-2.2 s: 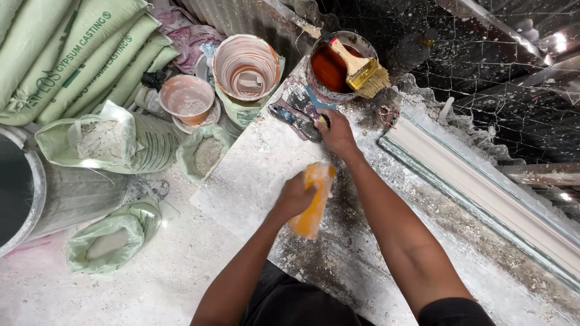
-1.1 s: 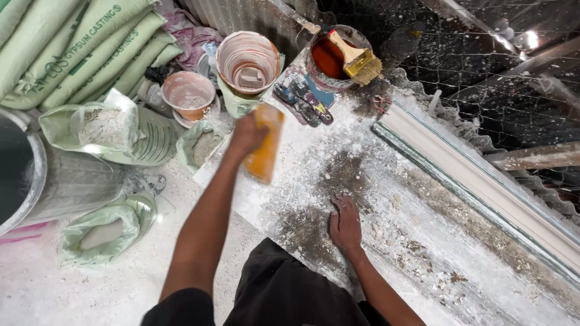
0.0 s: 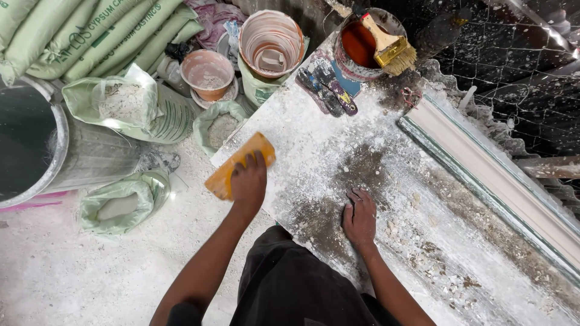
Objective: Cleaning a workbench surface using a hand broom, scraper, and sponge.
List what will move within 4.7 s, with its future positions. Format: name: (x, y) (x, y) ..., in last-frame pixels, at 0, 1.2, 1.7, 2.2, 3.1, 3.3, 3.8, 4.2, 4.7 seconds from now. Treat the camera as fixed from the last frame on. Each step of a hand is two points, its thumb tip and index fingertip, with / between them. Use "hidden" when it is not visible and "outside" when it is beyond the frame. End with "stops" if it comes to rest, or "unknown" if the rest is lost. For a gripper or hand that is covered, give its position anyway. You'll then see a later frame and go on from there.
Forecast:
orange plastic scraper: (239, 166) (238, 106) (287, 145) (350, 133) (442, 224) (481, 235) (447, 278) (386, 241) (373, 224)
left hand: (254, 163)/(255, 153) (233, 115)/(232, 112) (299, 146)/(296, 133) (352, 138)/(348, 136) (457, 233)/(453, 229) (483, 248)/(464, 244) (459, 283)/(451, 271) (397, 235)/(383, 225) (381, 220)/(371, 210)
right hand: (349, 204)/(347, 196) (342, 209)/(341, 200) (398, 237)/(398, 228) (423, 264)/(437, 258) (412, 273)/(433, 265) (436, 290)/(457, 282) (476, 316)/(489, 303) (488, 322)/(499, 309) (484, 323)/(492, 310)

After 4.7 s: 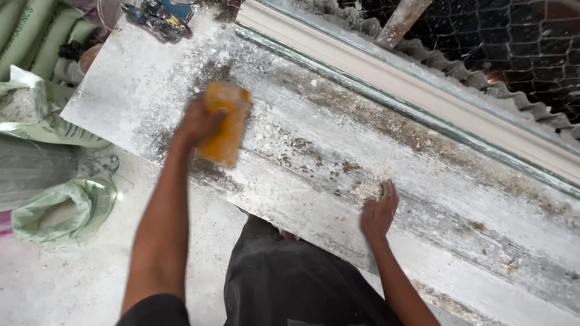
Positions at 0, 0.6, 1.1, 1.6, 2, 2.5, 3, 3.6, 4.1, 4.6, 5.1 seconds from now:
orange plastic scraper: (224, 123) (220, 117) (303, 160) (144, 165) (214, 177) (336, 212) (262, 210) (370, 236) (381, 215) (260, 119) (424, 197)
left hand: (225, 114)/(220, 111) (220, 104)/(218, 102) (304, 149)/(302, 142) (134, 159)/(128, 153) (209, 172)/(212, 169) (338, 204)/(339, 194) (260, 204)/(257, 192) (376, 229)/(366, 214) (385, 206)/(376, 193) (255, 111)/(251, 104) (431, 185)/(425, 169)
right hand: (372, 196)/(381, 182) (377, 197)/(383, 185) (376, 194)/(383, 183) (374, 210)/(389, 199) (363, 225)/(372, 213) (360, 243)/(367, 233) (416, 280)/(420, 268) (438, 271)/(445, 257) (441, 260)/(453, 248) (446, 257)/(462, 246) (463, 258)/(476, 248)

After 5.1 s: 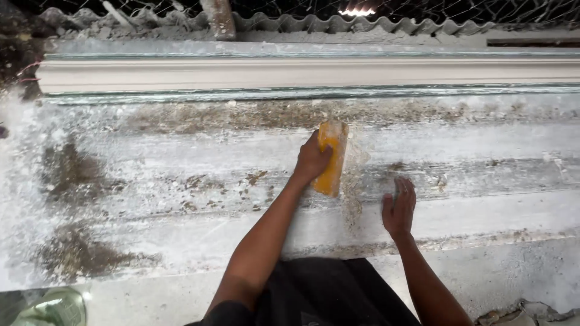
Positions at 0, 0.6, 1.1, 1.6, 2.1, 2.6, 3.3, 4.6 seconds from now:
orange plastic scraper: (331, 158) (238, 135) (225, 120) (345, 129) (347, 157) (345, 131) (388, 131) (376, 218)
left hand: (331, 146)/(322, 131) (250, 131)/(247, 136) (230, 129)/(221, 118) (339, 119)/(345, 118) (348, 149)/(339, 143) (342, 123)/(338, 118) (396, 122)/(388, 116) (377, 215)/(367, 203)
right hand: (388, 194)/(395, 179) (409, 191)/(422, 179) (412, 191)/(423, 181) (416, 192)/(426, 182) (413, 193)/(425, 181) (414, 192)/(427, 181) (414, 193)/(425, 181) (472, 213)/(483, 199)

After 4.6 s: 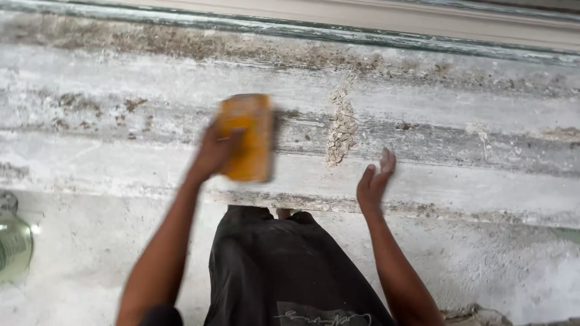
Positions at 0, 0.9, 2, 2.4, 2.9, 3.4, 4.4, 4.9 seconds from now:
orange plastic scraper: (246, 138) (307, 186) (390, 196) (355, 198) (422, 187) (353, 158) (398, 126) (368, 97)
left hand: (241, 132)/(242, 122) (300, 201)/(316, 196) (388, 205)/(388, 205) (347, 206)/(355, 205) (398, 203)/(405, 193) (336, 139)/(338, 133) (399, 117)/(396, 98) (382, 99)/(384, 80)
right hand: (371, 164)/(387, 151) (398, 198)/(392, 189) (395, 234)/(386, 224) (419, 251)/(408, 235) (473, 220)/(471, 207) (455, 192)/(470, 180) (456, 178)/(470, 165) (462, 178)/(475, 166)

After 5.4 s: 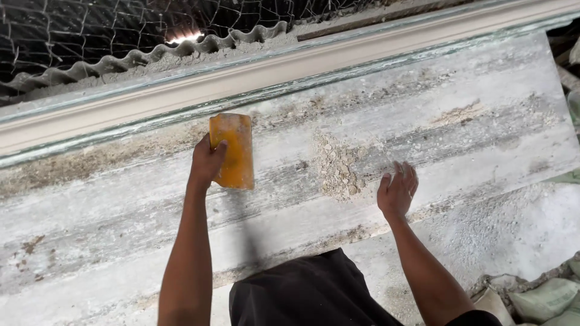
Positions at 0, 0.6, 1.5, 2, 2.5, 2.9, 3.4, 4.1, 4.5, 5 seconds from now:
orange plastic scraper: (232, 151) (302, 137) (298, 192) (390, 177) (399, 226) (450, 208) (507, 197) (388, 203) (455, 173) (375, 163)
left hand: (223, 144)/(223, 138) (295, 133)/(296, 128) (293, 193)/(284, 179) (390, 175)/(378, 160) (393, 234)/(405, 234) (444, 218)/(453, 216) (506, 201)/(513, 203) (381, 210)/(388, 210) (453, 180)/(459, 179) (375, 161)/(364, 156)
right hand: (387, 175)/(395, 163) (394, 178)/(401, 165) (399, 178)/(409, 166) (431, 193)/(436, 182) (494, 209)/(479, 202) (515, 226)/(514, 222) (505, 227)/(506, 223) (495, 187)/(502, 175) (493, 190)/(497, 176) (471, 186)/(477, 169)

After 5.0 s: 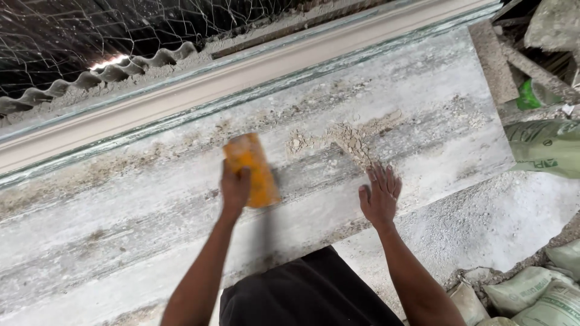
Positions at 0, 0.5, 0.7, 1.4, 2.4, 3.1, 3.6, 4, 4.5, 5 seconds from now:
orange plastic scraper: (252, 170) (231, 153) (216, 154) (276, 122) (349, 136) (367, 113) (372, 132) (334, 127) (412, 102) (365, 172)
left hand: (249, 169)/(240, 165) (226, 150)/(220, 142) (212, 149)/(206, 141) (275, 119)/(263, 109) (347, 132)/(341, 122) (371, 108)/(352, 91) (373, 128)/(363, 118) (332, 126)/(321, 115) (415, 96)/(402, 80) (363, 170)/(348, 161)
right hand: (360, 186)/(368, 166) (365, 185)/(371, 167) (364, 183)/(372, 165) (361, 184)/(372, 164) (381, 180)/(387, 161) (443, 165)/(454, 148) stops

